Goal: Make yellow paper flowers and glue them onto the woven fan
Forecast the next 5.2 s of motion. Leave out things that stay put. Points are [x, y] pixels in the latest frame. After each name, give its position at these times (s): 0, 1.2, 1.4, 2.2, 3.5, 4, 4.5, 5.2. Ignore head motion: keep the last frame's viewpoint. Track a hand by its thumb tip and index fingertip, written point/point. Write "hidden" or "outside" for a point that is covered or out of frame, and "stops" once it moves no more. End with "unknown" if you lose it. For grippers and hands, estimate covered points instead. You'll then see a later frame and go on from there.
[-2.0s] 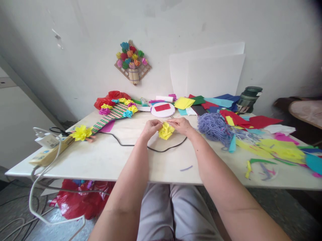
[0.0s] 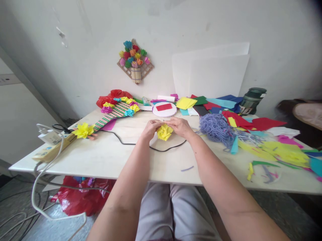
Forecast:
yellow paper flower: [165, 132] [166, 133] [166, 133] [167, 133] [167, 133] [167, 133] [166, 129] [164, 125]
thin wooden stick: [166, 123] [167, 124] [167, 124] [168, 123] [169, 124] [169, 123] [175, 117] [176, 115]
right hand: [167, 124]/[163, 122] [167, 124]/[165, 124] [167, 124]/[165, 124] [168, 125]/[166, 125] [167, 126]/[166, 126] [168, 124]/[166, 125] [174, 117]/[172, 119] [167, 119]/[166, 120]

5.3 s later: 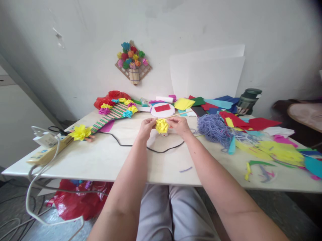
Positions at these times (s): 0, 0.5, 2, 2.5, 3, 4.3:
yellow paper flower: [162, 126] [163, 127] [165, 132] [164, 133] [162, 130] [162, 128]
thin wooden stick: [174, 116] [172, 117] [172, 126] [171, 126] hidden [170, 124]
left hand: [159, 120]/[157, 123] [160, 121]/[158, 124] [161, 129]/[161, 128] stops
right hand: [165, 121]/[165, 121] [169, 120]/[168, 120] [172, 128]/[166, 126] [167, 131]/[161, 129] unknown

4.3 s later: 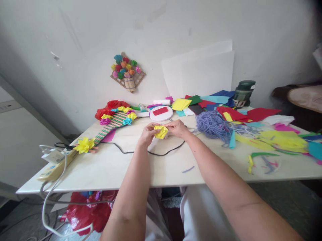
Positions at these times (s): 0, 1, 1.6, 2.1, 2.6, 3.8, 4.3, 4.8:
yellow paper flower: [161, 132] [162, 132] [157, 129] [157, 128] [153, 126] [157, 128] stops
thin wooden stick: [169, 127] [169, 126] [163, 121] [162, 121] [162, 116] [163, 120] [163, 119] hidden
white hot glue gun: [164, 136] [164, 136] [164, 136] [165, 134] [171, 123] [175, 119] stops
left hand: [161, 131]/[159, 126] [157, 125]/[159, 128] [152, 120]/[152, 125] [151, 120]/[151, 125] [146, 120]/[148, 122] [152, 121]/[153, 122] stops
right hand: [166, 128]/[161, 126] [168, 127]/[162, 126] [170, 126]/[169, 128] [172, 135]/[169, 130] [176, 127]/[176, 125] [173, 127]/[172, 124] stops

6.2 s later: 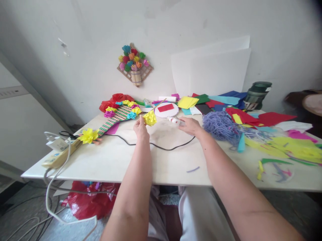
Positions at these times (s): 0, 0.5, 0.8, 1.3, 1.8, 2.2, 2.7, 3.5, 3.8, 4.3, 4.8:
yellow paper flower: [150, 118] [157, 120] [159, 121] [165, 126] [168, 129] [169, 130] [169, 128] [168, 127] [168, 127] [166, 125] [164, 124]
thin wooden stick: [158, 105] [166, 111] [168, 112] [171, 118] [170, 121] [171, 122] [171, 121] [172, 121] [172, 121] [176, 121] [179, 120]
white hot glue gun: [176, 122] [170, 128] [169, 130] stops
left hand: [141, 113]/[144, 118] [151, 114]/[152, 117] [153, 115]/[154, 117] [160, 118]/[161, 121] [165, 122]/[166, 124] [165, 122]/[166, 124] [164, 125]/[166, 120] [167, 127]/[166, 121] [166, 127]/[165, 120] [165, 126]/[164, 119] [163, 125]/[161, 118]
right hand: [178, 127]/[177, 121] [175, 130]/[172, 125] [175, 131]/[173, 127] [177, 120]/[173, 116] [175, 123]/[170, 121] [174, 125]/[168, 124] [173, 125]/[168, 124] [173, 124]/[168, 123] [174, 123]/[169, 121] [174, 123]/[174, 123] [176, 121]/[177, 123]

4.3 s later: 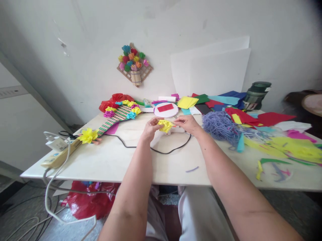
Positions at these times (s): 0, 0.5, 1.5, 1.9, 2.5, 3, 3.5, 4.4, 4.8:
thin wooden stick: [175, 121] [178, 120] [179, 121] [182, 118] [176, 111] [178, 111] [175, 113] [166, 121] [166, 121]
left hand: [164, 126]/[163, 119] [162, 125]/[161, 118] [162, 125]/[161, 119] [158, 122]/[157, 116] [164, 123]/[162, 117] [168, 125]/[168, 120] [167, 122]/[167, 124] [165, 124]/[165, 126] [165, 124]/[165, 126]
right hand: [173, 123]/[173, 123] [176, 121]/[177, 123] [179, 122]/[179, 123] [181, 120]/[182, 120] [173, 118]/[173, 121] [174, 118]/[176, 121] [171, 120]/[172, 122] [170, 123]/[167, 123] [171, 124]/[166, 124]

